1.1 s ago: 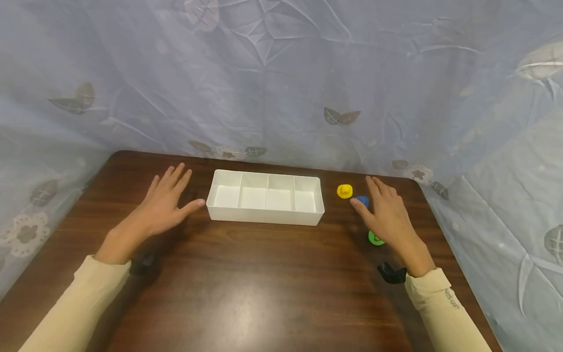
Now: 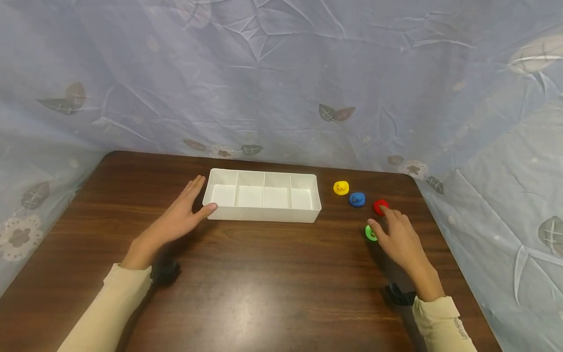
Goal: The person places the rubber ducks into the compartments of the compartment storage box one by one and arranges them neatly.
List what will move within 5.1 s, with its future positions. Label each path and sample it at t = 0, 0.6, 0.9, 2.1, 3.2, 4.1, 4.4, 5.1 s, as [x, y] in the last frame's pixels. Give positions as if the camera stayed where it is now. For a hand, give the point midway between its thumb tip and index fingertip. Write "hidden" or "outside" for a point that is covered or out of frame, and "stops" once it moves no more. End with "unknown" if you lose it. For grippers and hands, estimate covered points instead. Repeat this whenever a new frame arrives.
green rubber duck: [372, 232] [372, 232] [374, 231] [371, 229] [348, 196] [319, 185] [308, 183] [284, 184]
right hand: [374, 213] [372, 228] [371, 230] [368, 227] [346, 196] [317, 185] [305, 184] [281, 184]

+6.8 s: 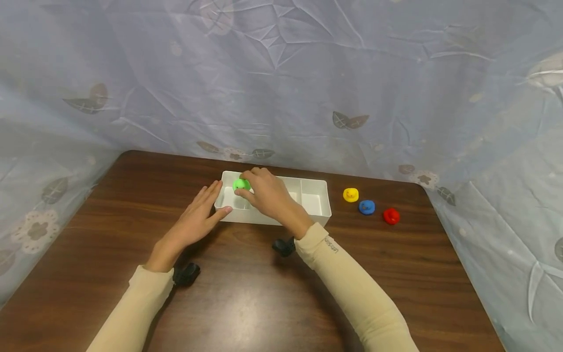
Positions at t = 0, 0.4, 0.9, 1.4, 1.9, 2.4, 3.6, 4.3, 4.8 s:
green rubber duck: [241, 186] [234, 191] [234, 195] [235, 201] [233, 203] [232, 203] stops
right hand: [237, 186] [231, 191] [232, 195] [231, 191] [232, 201] [235, 200] [230, 199] [230, 195] [252, 184]

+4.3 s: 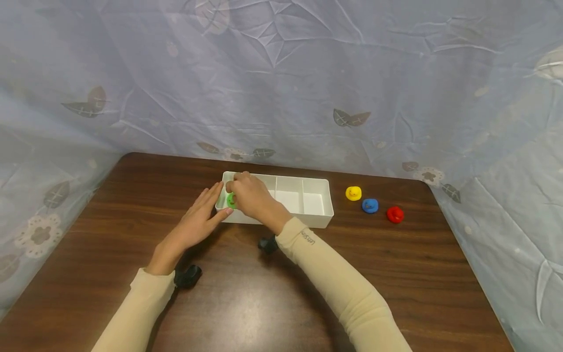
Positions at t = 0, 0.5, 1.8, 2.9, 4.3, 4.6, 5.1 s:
blue rubber duck: [370, 205] [370, 205] hidden [373, 205] [367, 194] [361, 191] [357, 185]
right hand: [231, 195] [252, 185] [340, 185] [371, 201] [363, 190] [357, 187] [352, 183]

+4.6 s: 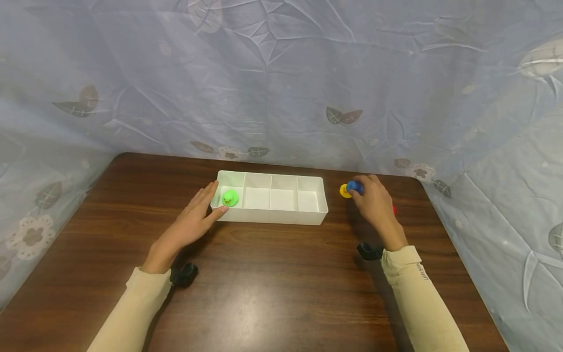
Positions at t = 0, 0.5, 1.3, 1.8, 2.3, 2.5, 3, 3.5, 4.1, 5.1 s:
blue rubber duck: [355, 188] [350, 182] [333, 178] [322, 178] [312, 177] [308, 177] [294, 178] [283, 180] [269, 183] [254, 191]
right hand: [351, 184] [345, 180] [328, 176] [317, 177] [306, 176] [303, 177] [289, 177] [278, 180] [264, 182] [249, 190]

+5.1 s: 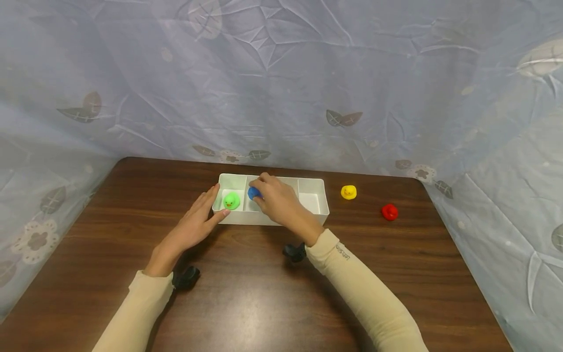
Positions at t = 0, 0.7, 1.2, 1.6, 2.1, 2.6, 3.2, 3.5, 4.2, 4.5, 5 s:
right hand: [250, 192] [248, 195] [248, 195] [251, 194] [251, 195] [250, 197] [253, 198] [253, 198] [256, 190] [260, 190] [278, 187]

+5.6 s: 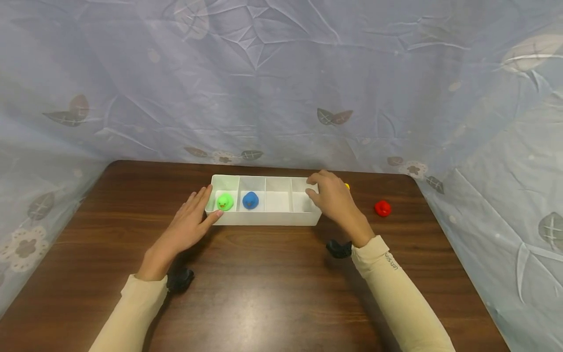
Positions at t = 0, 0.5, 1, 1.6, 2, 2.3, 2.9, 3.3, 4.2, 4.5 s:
red rubber duck: [383, 208] [383, 208] [383, 208] [383, 208] [382, 208] [382, 209] [383, 209] [382, 209] [379, 204] [374, 201]
right hand: [306, 188] [328, 193] [354, 196] [380, 202] [381, 206] [381, 207] [381, 209] [380, 209] [378, 205] [372, 200]

